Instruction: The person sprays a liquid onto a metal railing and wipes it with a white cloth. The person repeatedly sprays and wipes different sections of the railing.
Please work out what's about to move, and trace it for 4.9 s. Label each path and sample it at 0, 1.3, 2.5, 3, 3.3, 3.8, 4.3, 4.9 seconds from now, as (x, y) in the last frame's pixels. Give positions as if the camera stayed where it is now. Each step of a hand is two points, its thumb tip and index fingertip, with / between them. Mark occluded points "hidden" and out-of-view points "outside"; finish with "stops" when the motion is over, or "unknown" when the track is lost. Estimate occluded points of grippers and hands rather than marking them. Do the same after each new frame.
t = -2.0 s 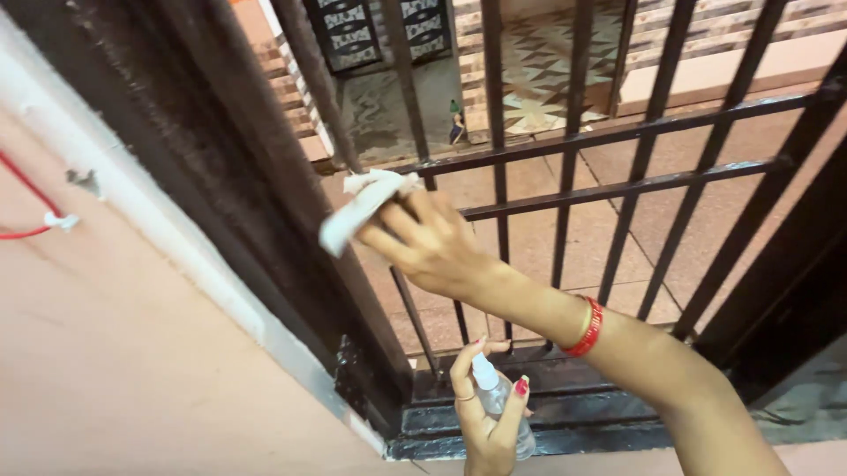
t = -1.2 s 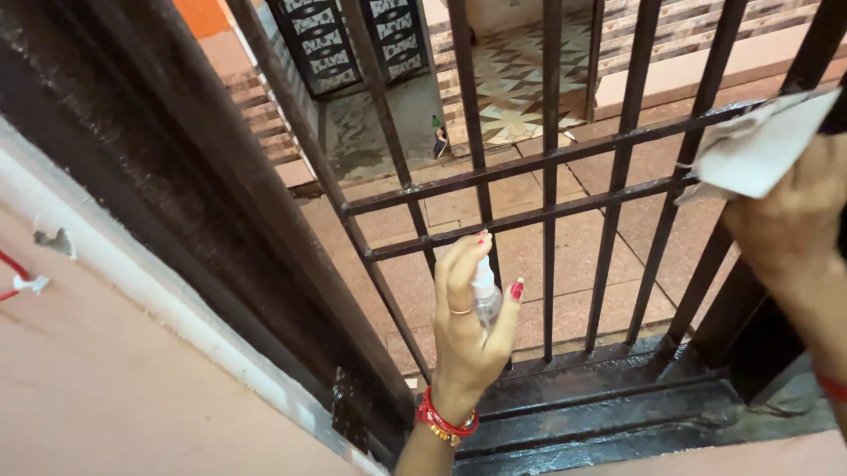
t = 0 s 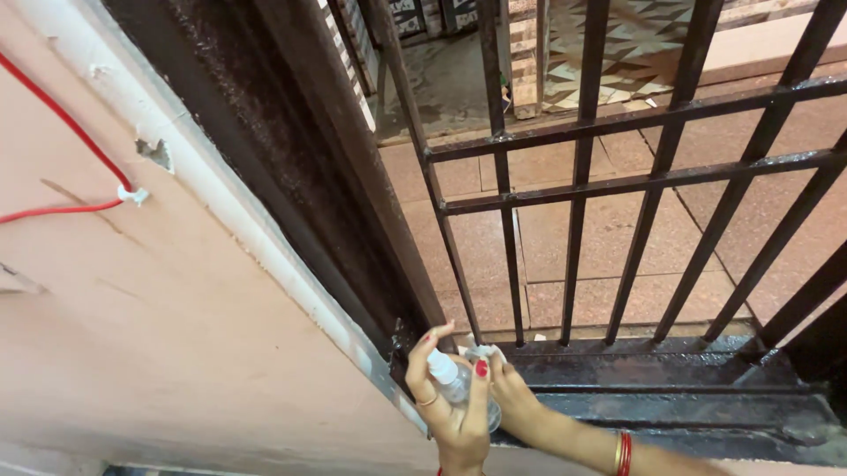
small clear spray bottle: (459, 387) (632, 374) (541, 388) (460, 397) (449, 390) (437, 403) (418, 439) (417, 437)
white cloth: (483, 356) (794, 270) (654, 375) (492, 373) (635, 385) (596, 383) (399, 235) (442, 329)
left hand: (480, 365)/(432, 337) (660, 366)/(627, 320) (565, 375)/(531, 335) (480, 378)/(445, 344) (471, 370)/(436, 337) (462, 383)/(423, 348) (445, 412)/(392, 387) (443, 415)/(391, 389)
right hand: (473, 388)/(461, 354) (790, 277)/(829, 258) (634, 396)/(632, 365) (493, 399)/(484, 376) (629, 395)/(629, 369) (600, 419)/(590, 388) (408, 277)/(408, 241) (430, 355)/(441, 332)

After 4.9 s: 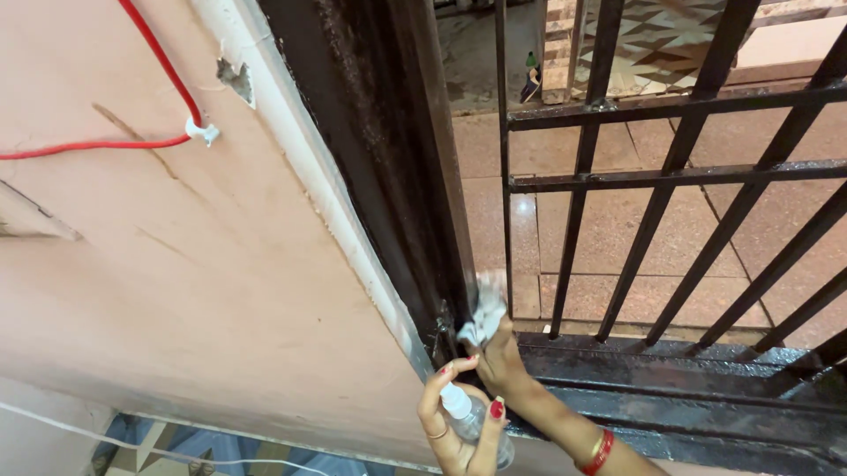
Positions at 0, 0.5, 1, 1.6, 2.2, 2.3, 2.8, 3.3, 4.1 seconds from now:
small clear spray bottle: (474, 422) (514, 415) (627, 406) (694, 428) (706, 438) (717, 437) outside outside outside
white cloth: (486, 312) (493, 347) (708, 387) outside outside outside outside outside outside
left hand: (500, 401)/(448, 370) (536, 398)/(497, 358) (653, 396)/(618, 344) (724, 418)/(694, 359) (733, 428)/(692, 369) (745, 430)/(709, 371) outside outside outside
right hand: (470, 337)/(485, 316) (491, 394)/(480, 371) (729, 409)/(714, 378) outside outside outside outside outside outside

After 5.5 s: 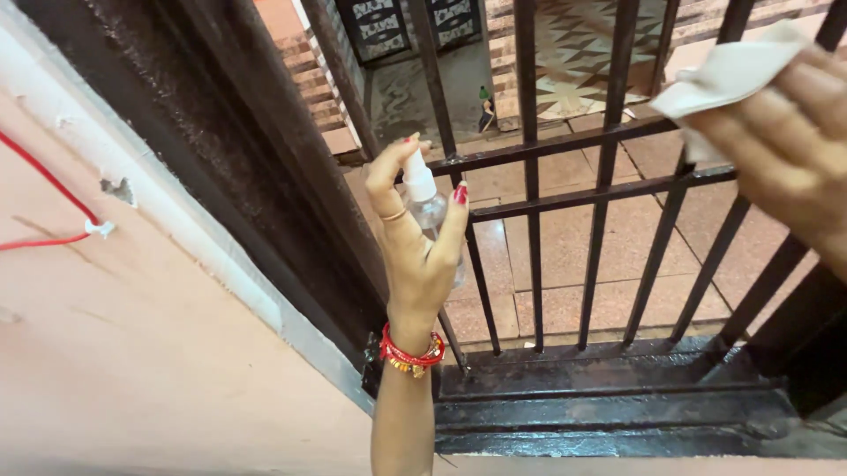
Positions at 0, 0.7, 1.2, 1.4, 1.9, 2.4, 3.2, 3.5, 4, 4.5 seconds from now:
small clear spray bottle: (431, 218) (443, 230) (445, 233) (444, 228) (450, 227) (457, 228) (458, 230) (451, 231) (453, 233) (446, 231)
white cloth: (728, 79) (387, 42) (513, 116) (625, 87) (840, 38) (832, 56) (618, 182) (530, 196) (817, 165) outside
left hand: (460, 191)/(409, 146) (464, 208)/(423, 168) (464, 208)/(426, 173) (467, 205)/(426, 171) (471, 202)/(430, 172) (476, 203)/(436, 176) (476, 205)/(438, 176) (469, 210)/(431, 178) stops
right hand: (696, 123)/(682, 96) (413, 119)/(402, 81) (554, 148)/(496, 136) (656, 123)/(607, 105) (837, 95)/(823, 68) (807, 102)/(802, 88) (635, 228)/(612, 201) (517, 232)/(503, 220) (790, 188)/(790, 171) (812, 158)/outside

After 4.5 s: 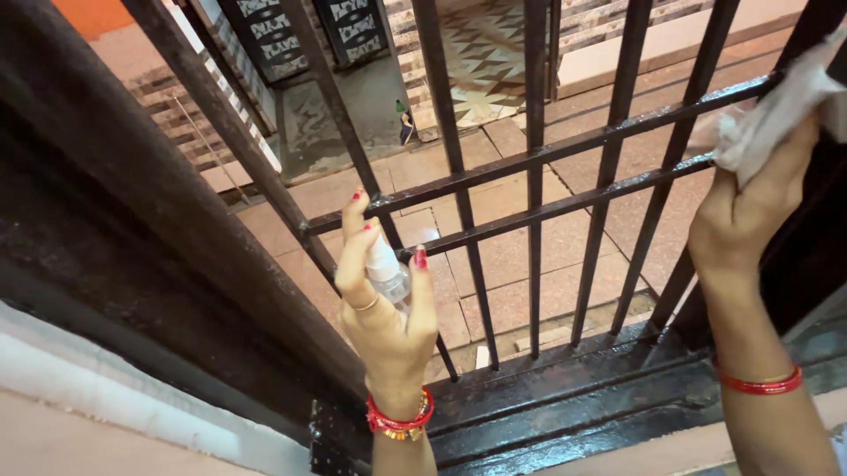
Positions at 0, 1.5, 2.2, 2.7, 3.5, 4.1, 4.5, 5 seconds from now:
small clear spray bottle: (390, 283) (382, 291) (397, 281) (401, 282) (388, 293) (344, 393) (379, 434) (400, 447)
white cloth: (774, 119) (544, 241) (556, 342) (501, 347) (494, 351) (514, 384) (455, 373) (419, 295)
left hand: (418, 252)/(367, 231) (410, 258)/(359, 226) (420, 250)/(369, 221) (423, 252)/(373, 228) (413, 261)/(361, 234) (375, 352)/(313, 336) (402, 403)/(353, 382) (423, 423)/(383, 397)
right hand: (737, 156)/(783, 114) (531, 240)/(522, 231) (555, 360)/(548, 335) (502, 364)/(491, 348) (487, 349)/(479, 340) (504, 405)/(502, 375) (447, 378)/(439, 352) (412, 292)/(401, 291)

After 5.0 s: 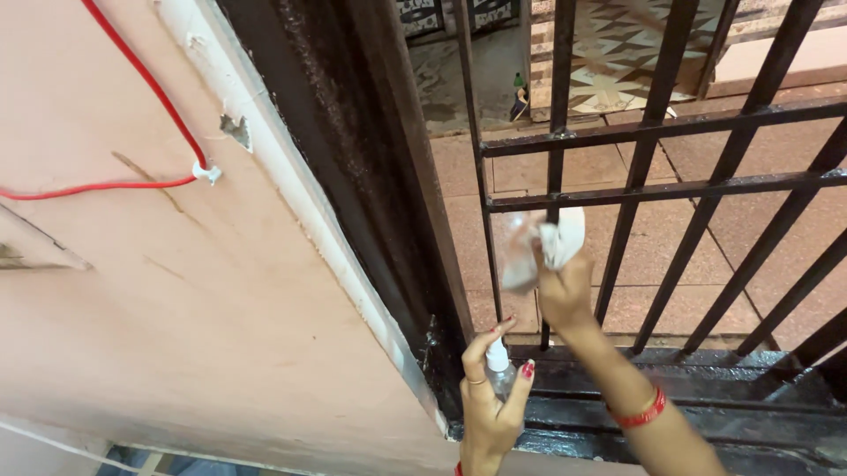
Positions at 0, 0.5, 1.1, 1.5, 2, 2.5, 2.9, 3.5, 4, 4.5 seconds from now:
small clear spray bottle: (502, 379) (496, 384) (489, 396) (481, 404) (471, 409) (470, 422) (469, 428) (552, 454) (625, 462) (716, 452)
white cloth: (545, 246) (561, 342) (489, 243) (497, 280) (530, 330) (440, 178) (475, 290) (488, 370) (640, 365) (724, 391)
left hand: (527, 365)/(495, 330) (520, 370)/(488, 335) (513, 379)/(479, 349) (508, 383)/(469, 354) (498, 384)/(456, 363) (499, 398)/(453, 380) (501, 405)/(454, 384) (579, 432)/(534, 402) (656, 446)/(613, 408) (743, 446)/(707, 396)
right hand: (540, 241)/(526, 240) (556, 347)/(555, 323) (480, 258)/(475, 254) (485, 289)/(477, 291) (529, 350)/(523, 333) (424, 226)/(443, 171) (456, 322)/(451, 314) (486, 430)/(481, 406) (670, 393)/(658, 359) (730, 425)/(734, 386)

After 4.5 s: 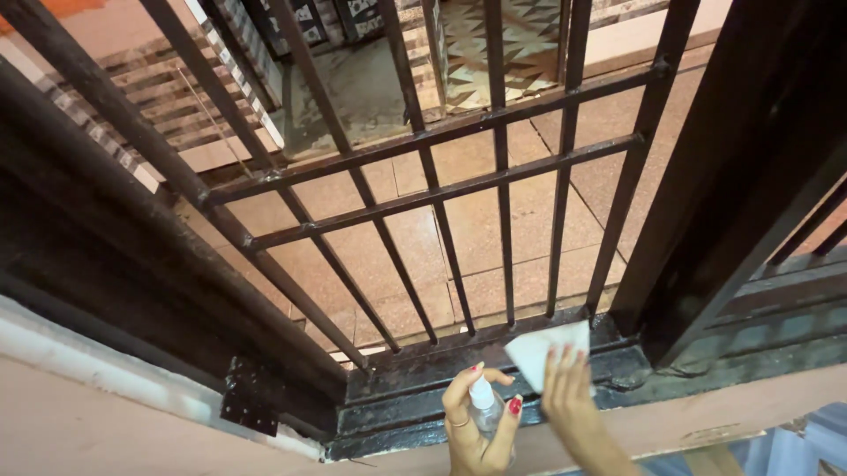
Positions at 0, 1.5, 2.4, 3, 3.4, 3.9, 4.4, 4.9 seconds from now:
small clear spray bottle: (488, 414) (505, 323) (533, 300) (533, 296) (531, 308) (531, 247) (525, 205) (518, 202)
white cloth: (547, 350) (630, 351) (604, 198) (583, 300) (603, 340) (701, 95) (628, 299) (606, 353)
left hand: (515, 402)/(476, 367) (525, 308)/(494, 281) (551, 289)/(522, 257) (551, 286)/(523, 258) (548, 298)/(523, 265) (555, 236)/(527, 197) (537, 198)/(527, 149) (528, 201)/(516, 151)
right hand: (554, 379)/(552, 344) (644, 372)/(644, 349) (603, 194)/(610, 179) (588, 319)/(591, 289) (611, 356)/(603, 329) (685, 152)/(688, 116) (605, 320)/(605, 282) (618, 362)/(611, 347)

